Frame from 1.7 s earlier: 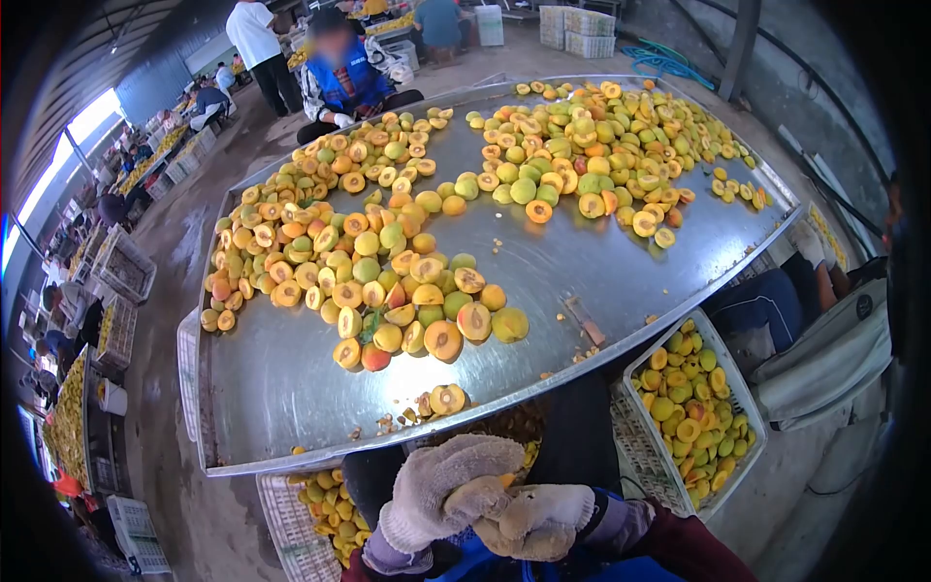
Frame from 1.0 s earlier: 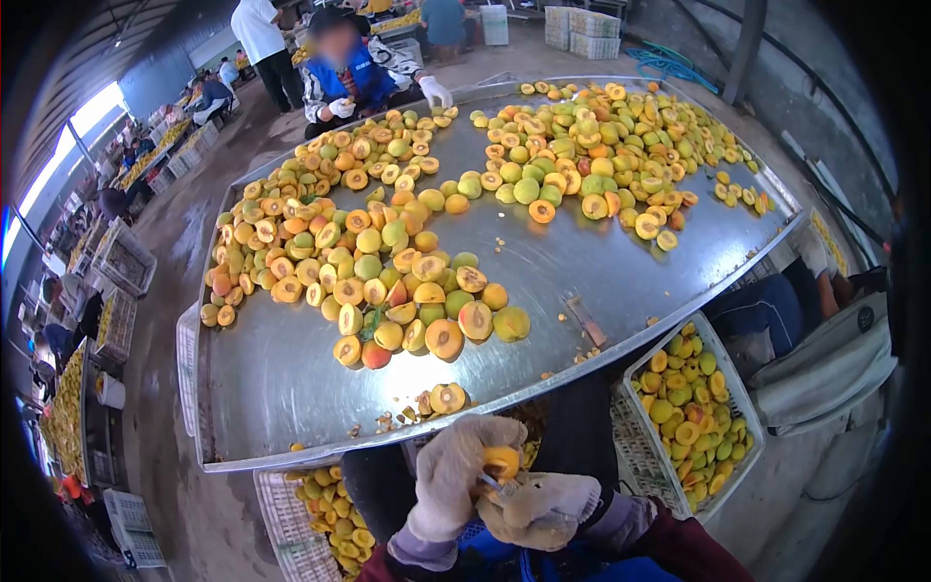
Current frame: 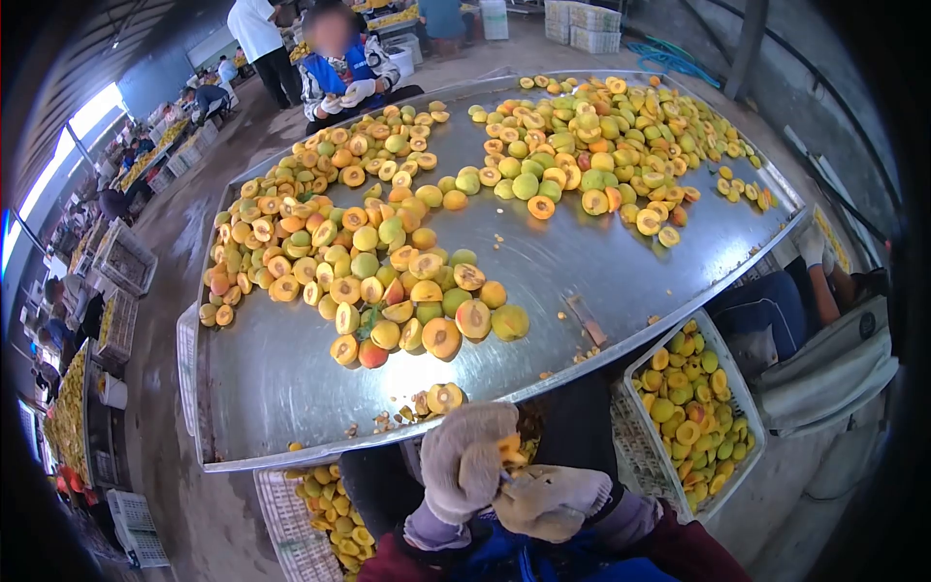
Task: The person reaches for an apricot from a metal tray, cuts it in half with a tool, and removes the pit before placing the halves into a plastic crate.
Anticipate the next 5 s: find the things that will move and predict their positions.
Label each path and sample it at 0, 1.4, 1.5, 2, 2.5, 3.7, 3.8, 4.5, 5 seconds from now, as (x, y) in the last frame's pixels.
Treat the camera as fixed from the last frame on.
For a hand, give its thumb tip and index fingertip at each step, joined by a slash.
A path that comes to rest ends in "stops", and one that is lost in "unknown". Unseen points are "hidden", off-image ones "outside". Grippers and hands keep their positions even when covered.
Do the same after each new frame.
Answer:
metal loop pitting tool: (509, 473) (495, 506) (490, 515) (485, 505) (488, 501) (446, 494) (445, 497) (444, 504) (465, 428)
orange apricot half: (509, 448) (506, 478) (503, 487) (475, 467) (490, 466) hidden hidden hidden hidden
left hand: (488, 430)/(498, 410) (472, 444)/(513, 436) (475, 471)/(523, 454) (436, 454)/(470, 428) (447, 442)/(496, 426) (331, 528)/(330, 533) (327, 514)/(321, 515) (393, 554)/(379, 539) (343, 489)/(339, 483)
right hand: (507, 507)/(503, 516) (507, 535)/(513, 540) (508, 546)/(512, 550) (482, 531)/(495, 537) (504, 530)/(501, 536) (447, 522)/(468, 527) (448, 523)/(465, 527) (444, 531)/(465, 532) (460, 456)/(470, 459)

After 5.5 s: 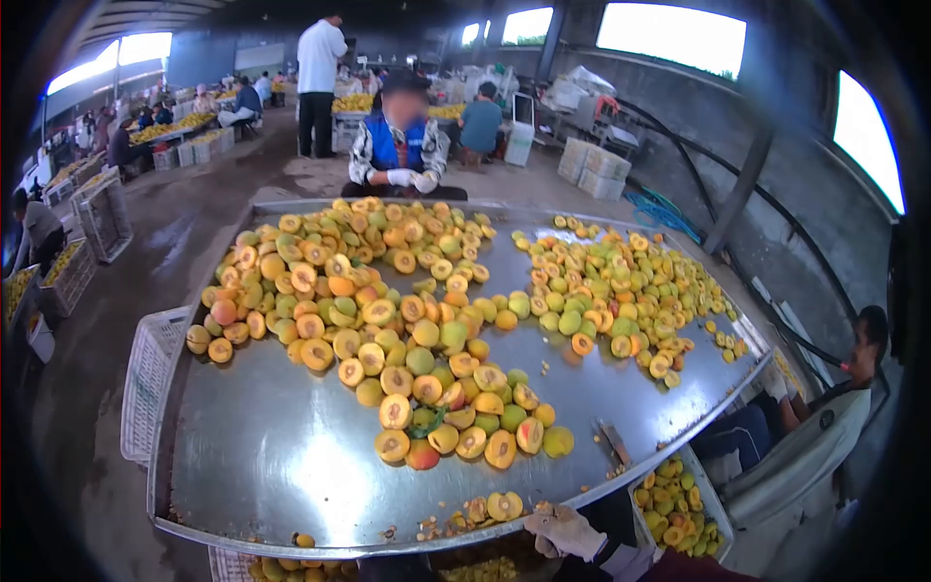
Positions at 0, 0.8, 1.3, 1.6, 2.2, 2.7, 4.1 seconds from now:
metal loop pitting tool: (545, 521) (534, 509) (539, 505) (556, 544) (578, 566) (610, 567) (579, 575)
yellow apricot half: (505, 506) (505, 506) (492, 496) (511, 528) (588, 552) (633, 539) (539, 552)
left hand: (351, 580)/outside (480, 529)/(484, 517) (510, 507)/(485, 489) (526, 525)/(504, 507) (583, 542)/(566, 519) (643, 542)/(619, 517) (521, 528)/(533, 522)
right hand: (527, 523)/(535, 530) (530, 519)/(529, 525) (536, 523)/(530, 532) (568, 569)/(548, 567) outside/(569, 571) outside (586, 581)/outside

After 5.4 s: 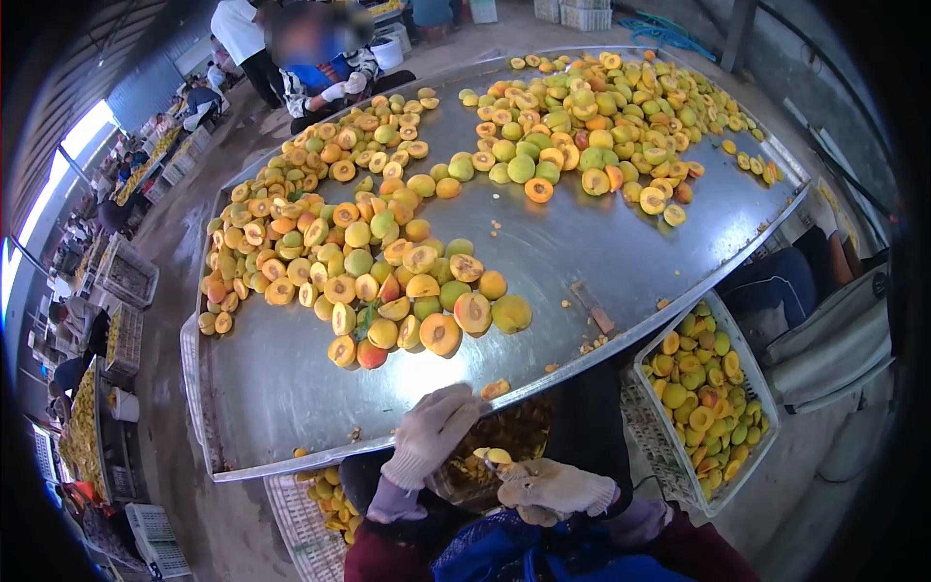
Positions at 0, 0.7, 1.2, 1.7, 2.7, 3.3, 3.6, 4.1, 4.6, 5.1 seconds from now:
metal loop pitting tool: (498, 466) (527, 439) (542, 424) (534, 432) (513, 451) (510, 473) (497, 480) (502, 486) (505, 478) (506, 492)
large yellow-green apricot half: (511, 314) (511, 314) (524, 302) (473, 378) (472, 422) (486, 451) (478, 465) (487, 477) (485, 469) (482, 471)
left hand: (476, 409)/(478, 405) (502, 459)/(506, 442) (542, 299)/(523, 273) (485, 358)/(479, 337) (433, 403)/(481, 384) (436, 451)/(477, 404) (422, 443)/(490, 423) (485, 446)/(514, 449) (492, 493)/(491, 431) (498, 472)/(496, 431)
right hand: (502, 488)/(521, 505) (497, 486)/(508, 475) (541, 446)/(545, 451) (542, 444)/(551, 450) (504, 480)/(511, 466) (494, 506)/(505, 479) (488, 516)/(509, 485) (506, 515)/(494, 504) (503, 505)/(508, 484) (495, 522)/(514, 534)

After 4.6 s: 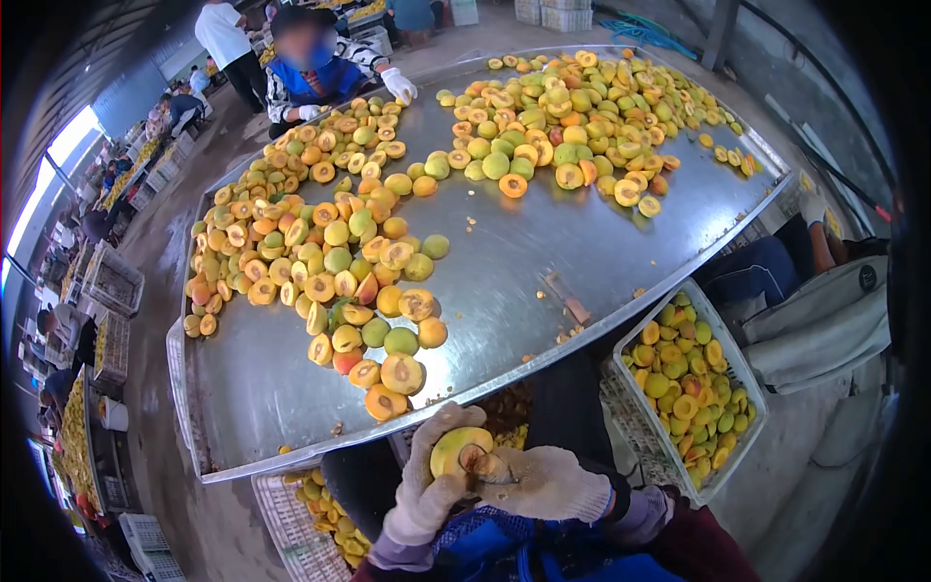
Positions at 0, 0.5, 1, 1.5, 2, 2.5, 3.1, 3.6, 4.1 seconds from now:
metal loop pitting tool: (482, 463) (483, 477) (477, 480) (467, 503) (456, 527) (445, 479) (452, 470) (443, 470) (445, 467)
large yellow-green apricot half: (461, 454) (457, 458) (448, 457) (471, 470) (454, 450) hidden hidden hidden hidden
large orange apricot half: (386, 402) (386, 402) (386, 402) (386, 402) (386, 402) (386, 402) (417, 440) (408, 443) (421, 452)
left hand: (465, 474)/(464, 414) (471, 453)/(469, 414) (449, 464)/(437, 422) (485, 473)/(472, 432) (407, 418)/(457, 407) (328, 455)/(319, 447) (427, 447)/(410, 405) (375, 439)/(396, 411) (386, 454)/(394, 415)
right hand: (480, 489)/(485, 470) (473, 507)/(494, 520) (469, 500)/(484, 520) (496, 514)/(491, 526) (491, 555)/(474, 564) (454, 510)/(469, 518) (448, 497)/(465, 476) (431, 499)/(446, 486) (431, 497)/(444, 483)

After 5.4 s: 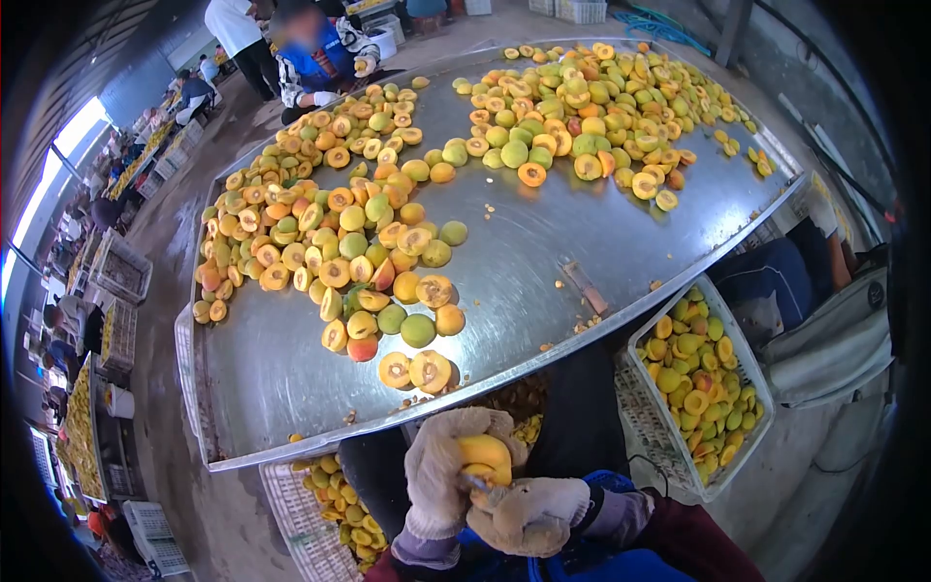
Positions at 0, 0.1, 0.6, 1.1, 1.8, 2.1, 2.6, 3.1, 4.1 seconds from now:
metal loop pitting tool: (479, 486) (478, 500) (466, 466) (462, 443) (462, 467) (461, 465) (472, 466) (477, 474) (475, 481)
large orange apricot half: (484, 460) (451, 449) hidden hidden hidden hidden hidden hidden hidden
small yellow-orange apricot half: (396, 370) (396, 370) (396, 370) (411, 398) (427, 452) (437, 460) (454, 465) (464, 465) (459, 480)
left hand: (441, 440)/(473, 416) (404, 419)/(449, 406) (380, 386)/(355, 370) (407, 392)/(401, 371) (406, 439)/(430, 418) (394, 448)/(429, 414) (424, 484)/(444, 419) (443, 483)/(437, 427) (408, 442)/(469, 430)
right hand: (479, 502)/(504, 523) (527, 547)/(513, 556) (470, 498)/(491, 506) (457, 479)/(469, 480) (454, 499)/(462, 491) (457, 502)/(459, 486) (468, 506)/(478, 513) (469, 513)/(482, 525) (473, 512)/(481, 498)

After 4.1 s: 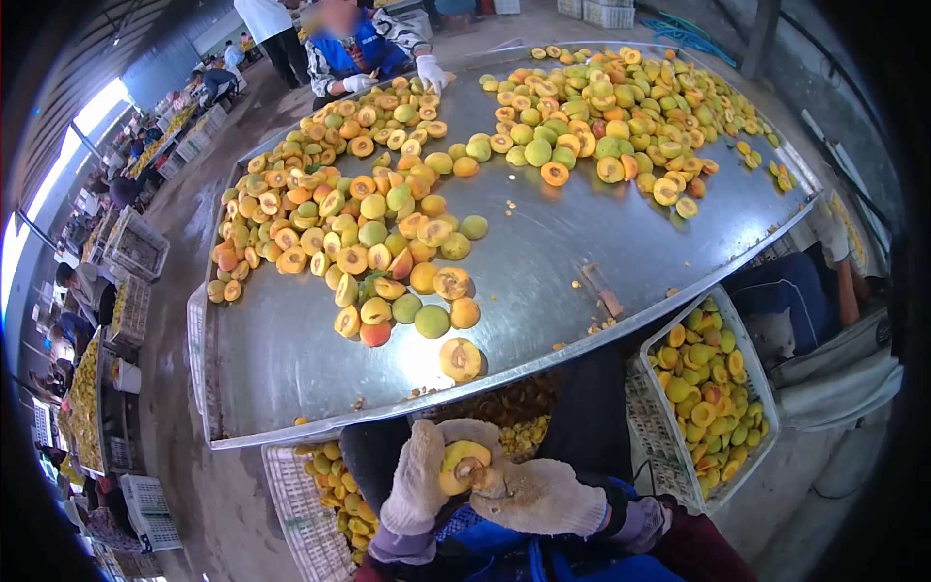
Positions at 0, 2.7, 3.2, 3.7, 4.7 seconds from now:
metal loop pitting tool: (479, 474) hidden (467, 427) (456, 443) (453, 480)
red-tinged yellow apricot half: (461, 358) hidden (427, 408) (420, 429) (438, 432)

